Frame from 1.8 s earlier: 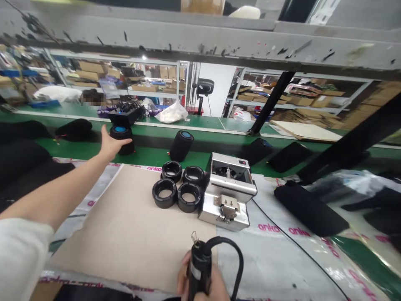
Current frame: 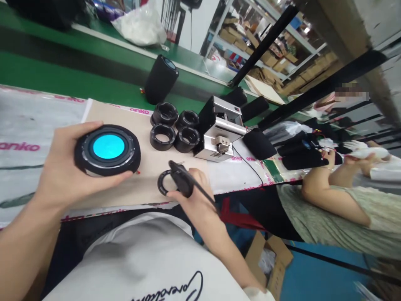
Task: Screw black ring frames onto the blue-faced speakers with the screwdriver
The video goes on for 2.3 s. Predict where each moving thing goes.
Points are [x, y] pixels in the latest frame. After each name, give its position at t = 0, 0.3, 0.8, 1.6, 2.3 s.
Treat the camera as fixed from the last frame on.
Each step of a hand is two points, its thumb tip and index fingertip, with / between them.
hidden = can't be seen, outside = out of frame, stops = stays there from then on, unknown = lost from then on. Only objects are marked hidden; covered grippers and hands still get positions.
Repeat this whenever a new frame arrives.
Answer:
black speaker with blue face: [108, 150] [109, 149] [110, 150] [138, 160] [138, 160]
black corded electric screwdriver: [181, 180] [181, 180] [190, 180] [174, 148] [170, 144]
black ring frame: [168, 183] [169, 183] [173, 181] [139, 157] [138, 157]
left hand: [130, 167]/[103, 125] [129, 167]/[100, 120] [134, 169]/[98, 119] [151, 182]/[135, 126] [152, 183]/[133, 125]
right hand: [171, 190]/[181, 175] [168, 197]/[179, 177] [183, 192]/[182, 174] [151, 178]/[146, 130] [142, 175]/[149, 131]

